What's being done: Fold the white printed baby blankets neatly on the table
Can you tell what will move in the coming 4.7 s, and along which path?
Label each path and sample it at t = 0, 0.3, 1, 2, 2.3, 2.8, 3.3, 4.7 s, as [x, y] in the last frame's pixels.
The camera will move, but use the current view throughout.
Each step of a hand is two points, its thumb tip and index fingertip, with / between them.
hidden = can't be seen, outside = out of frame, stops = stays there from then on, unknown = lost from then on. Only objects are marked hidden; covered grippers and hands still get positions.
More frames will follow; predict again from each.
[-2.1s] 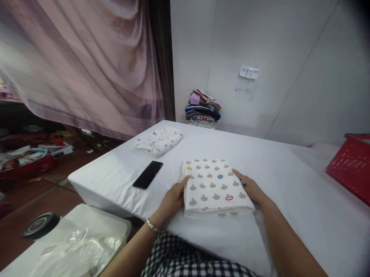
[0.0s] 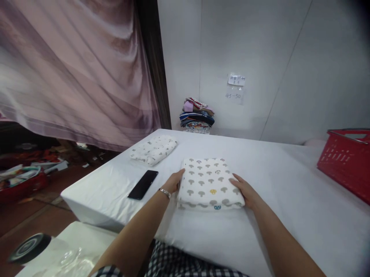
left hand: [188, 165]/[189, 171] [192, 170]/[189, 170] [190, 173]/[189, 175] [177, 195]/[181, 187] [181, 200]/[187, 190] [182, 203]/[188, 196] [192, 190]/[193, 187] [203, 170]/[198, 162]
right hand: [230, 177]/[232, 173] [231, 176]/[234, 170] [230, 176]/[233, 172] [217, 193]/[214, 184] [213, 203]/[207, 191] [217, 202]/[207, 193] [214, 204]/[206, 195] [212, 168]/[215, 162]

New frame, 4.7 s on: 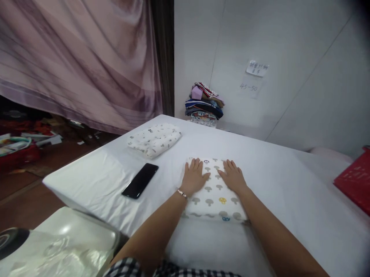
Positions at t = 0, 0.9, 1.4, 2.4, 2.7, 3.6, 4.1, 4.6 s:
left hand: [210, 172]/[205, 161] [207, 173]/[200, 160] [204, 172]/[196, 161] [200, 170]/[195, 161] [200, 170]/[195, 161] [191, 189]/[183, 178] [184, 206]/[181, 197] [186, 205]/[183, 211]
right hand: [220, 170]/[223, 162] [222, 170]/[224, 163] [222, 171]/[224, 163] [203, 168]/[206, 160] [221, 175]/[225, 165] [233, 209]/[234, 190] [212, 223]/[209, 202] [213, 223]/[210, 202]

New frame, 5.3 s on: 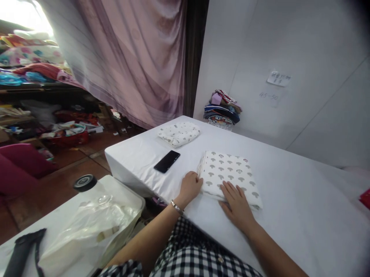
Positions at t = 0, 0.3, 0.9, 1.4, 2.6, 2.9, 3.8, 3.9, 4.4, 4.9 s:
left hand: [200, 179]/[199, 184] [203, 173]/[200, 178] [207, 167]/[202, 170] [205, 164]/[202, 169] [206, 154]/[203, 158] [216, 162]/[211, 155] stops
right hand: [223, 201]/[220, 186] [223, 201]/[221, 186] [223, 201]/[220, 186] [223, 201]/[221, 185] [224, 201]/[219, 185] [224, 202]/[219, 185] [232, 167]/[235, 161] [232, 164]/[236, 158] [234, 165]/[238, 160] [240, 182]/[239, 173]

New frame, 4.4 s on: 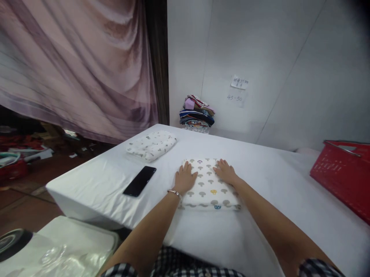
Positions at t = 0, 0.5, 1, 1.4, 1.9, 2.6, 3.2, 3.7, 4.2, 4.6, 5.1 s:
left hand: [196, 172]/[191, 165] [196, 171]/[191, 164] [188, 205]/[195, 191] [185, 201]/[195, 189] [183, 202]/[193, 191] [187, 205]/[193, 190] [199, 194]/[195, 181] [199, 194]/[195, 181] [198, 195]/[195, 181] stops
right hand: [214, 169]/[217, 163] [220, 187]/[219, 177] [237, 207]/[231, 193] [229, 206]/[222, 192] [237, 203]/[229, 187] [231, 206]/[227, 188] [213, 199]/[212, 186] [193, 170]/[194, 161] [189, 169]/[191, 162] [183, 170]/[184, 162] [184, 169]/[184, 162]

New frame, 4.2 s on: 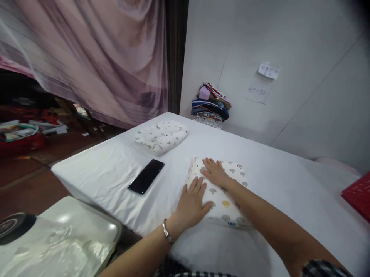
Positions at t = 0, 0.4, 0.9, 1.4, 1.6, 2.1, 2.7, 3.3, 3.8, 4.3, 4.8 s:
folded white mushroom-print baby blanket: [219, 190] [219, 190] [219, 190] [219, 190] [219, 190] [219, 190] [219, 190] [219, 190] [222, 190] [222, 191] [226, 192]
left hand: [210, 203]/[206, 184] [210, 202]/[206, 184] [207, 202]/[204, 187] [207, 189]/[200, 172] [206, 190]/[196, 173] [206, 190]/[197, 174] [205, 190]/[196, 174] [206, 189]/[196, 174] [196, 179]/[189, 170] [199, 177]/[192, 176] [200, 181]/[194, 177]
right hand: [200, 170]/[202, 160] [194, 169]/[194, 160] [194, 169]/[195, 160] [195, 168]/[195, 159] [194, 168]/[195, 159] [195, 171]/[195, 161] [215, 179]/[216, 166] [239, 178]/[240, 169] [251, 191]/[245, 193] [246, 195]/[241, 191] [249, 195]/[246, 187]

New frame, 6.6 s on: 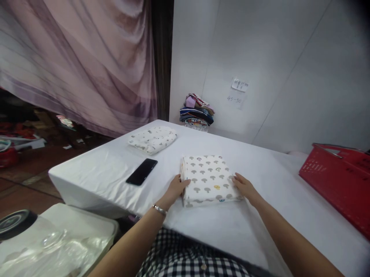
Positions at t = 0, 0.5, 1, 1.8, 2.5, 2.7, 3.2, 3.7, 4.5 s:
folded white mushroom-print baby blanket: [209, 179] [209, 180] [208, 181] [207, 182] [206, 184] [206, 185] [206, 187] [205, 187] [197, 185]
left hand: [190, 180]/[186, 176] [190, 186]/[187, 176] [189, 181]/[191, 179] [187, 182]/[191, 181] [187, 176]/[189, 177] [187, 172]/[186, 172] [187, 167]/[179, 166] [185, 161]/[177, 156] [180, 166]/[170, 164]
right hand: [232, 179]/[235, 173] [225, 175]/[225, 174] [226, 180]/[226, 171] [199, 208]/[193, 188] [207, 209]/[195, 192] [206, 210]/[196, 193] [205, 214]/[195, 199] [205, 213]/[191, 202] [219, 190]/[216, 175]

